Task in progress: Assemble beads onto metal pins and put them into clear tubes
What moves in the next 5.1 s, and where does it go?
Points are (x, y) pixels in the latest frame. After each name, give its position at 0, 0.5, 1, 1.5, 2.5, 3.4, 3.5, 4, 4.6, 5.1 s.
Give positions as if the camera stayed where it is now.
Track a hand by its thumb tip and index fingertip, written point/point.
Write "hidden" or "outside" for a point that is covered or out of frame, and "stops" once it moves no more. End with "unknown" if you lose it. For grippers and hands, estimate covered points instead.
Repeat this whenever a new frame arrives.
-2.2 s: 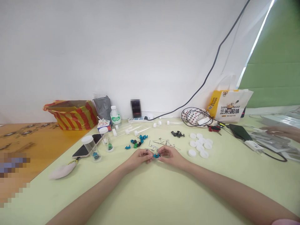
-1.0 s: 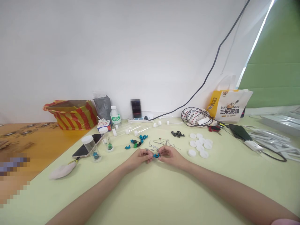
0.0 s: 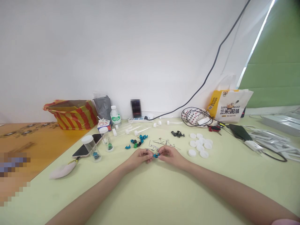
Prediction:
blue bead and metal pin assembly: (156, 156) (156, 156) (156, 156) (156, 156) (162, 150) (166, 146) (166, 146) (166, 147) (166, 152) (163, 152)
clear tube with white base: (142, 131) (142, 131) (142, 131) (142, 131) (142, 131) (140, 129) (140, 129) (148, 159) (151, 165) (151, 164)
left hand: (153, 156)/(154, 160) (153, 157)/(154, 160) (153, 156)/(154, 160) (154, 156)/(154, 160) (151, 152)/(154, 152) (149, 129)/(149, 126) (151, 129)/(152, 125) (160, 152)/(161, 148) (163, 157)/(166, 156) (161, 155)/(165, 150)
right hand: (159, 158)/(160, 155) (159, 158)/(162, 157) (159, 158)/(162, 158) (159, 158)/(160, 156) (162, 153)/(160, 147) (166, 148)/(164, 146) (166, 148)/(165, 146) (172, 140)/(170, 147) (175, 136)/(176, 154) (168, 141)/(168, 150)

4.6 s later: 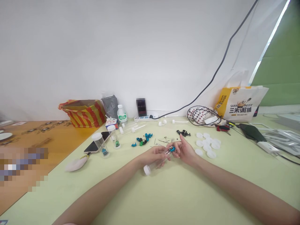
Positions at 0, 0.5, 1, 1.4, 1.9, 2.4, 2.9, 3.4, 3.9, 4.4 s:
blue bead and metal pin assembly: (172, 150) (168, 151) (167, 153) (164, 155) (162, 156) (160, 156) (160, 156) (160, 157) (156, 158) (154, 152)
clear tube with white base: (156, 162) (156, 161) (157, 162) (157, 160) (157, 161) (157, 160) (157, 160) (156, 160) (155, 158) (153, 151)
left hand: (168, 155)/(172, 154) (166, 153)/(170, 149) (166, 153)/(169, 142) (166, 151)/(169, 142) (166, 151)/(169, 143) (165, 150)/(167, 145) (164, 150)/(166, 146) (164, 149)/(165, 145) (162, 145)/(164, 141) (157, 139)/(159, 134)
right hand: (181, 135)/(181, 152) (174, 140)/(173, 149) (171, 144)/(171, 144) (172, 144)/(171, 147) (170, 146)/(169, 150) (171, 146)/(169, 149) (172, 144)/(172, 145) (172, 144)/(174, 146) (174, 142)/(172, 145) (168, 153)/(165, 152)

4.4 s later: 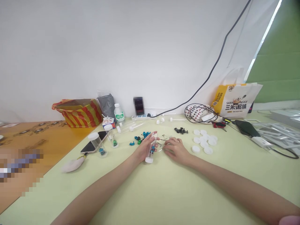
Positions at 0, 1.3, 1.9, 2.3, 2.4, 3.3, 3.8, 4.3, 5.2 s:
blue bead and metal pin assembly: (152, 150) (153, 159) (154, 156) (153, 149) (153, 150) (152, 151) (153, 154) (153, 156) (156, 149)
clear tube with white base: (151, 149) (154, 158) (154, 154) (153, 151) (152, 151) (152, 151) (152, 151) (154, 153) (159, 148)
white round cap: (197, 140) (197, 140) (197, 140) hidden hidden hidden hidden (173, 133) (170, 140)
left hand: (155, 137)/(157, 132) (162, 148)/(167, 147) (159, 143)/(162, 135) (156, 138)/(156, 131) (156, 138)/(156, 131) (154, 138)/(152, 134) (155, 138)/(153, 134) (162, 145)/(161, 137) (164, 151)/(165, 143)
right hand: (167, 151)/(164, 150) (168, 145)/(165, 148) (169, 140)/(165, 141) (190, 140)/(186, 138) (192, 139)/(188, 139) (194, 139)/(191, 140) (191, 137)/(187, 135) (172, 133)/(174, 133) (169, 142)/(167, 140)

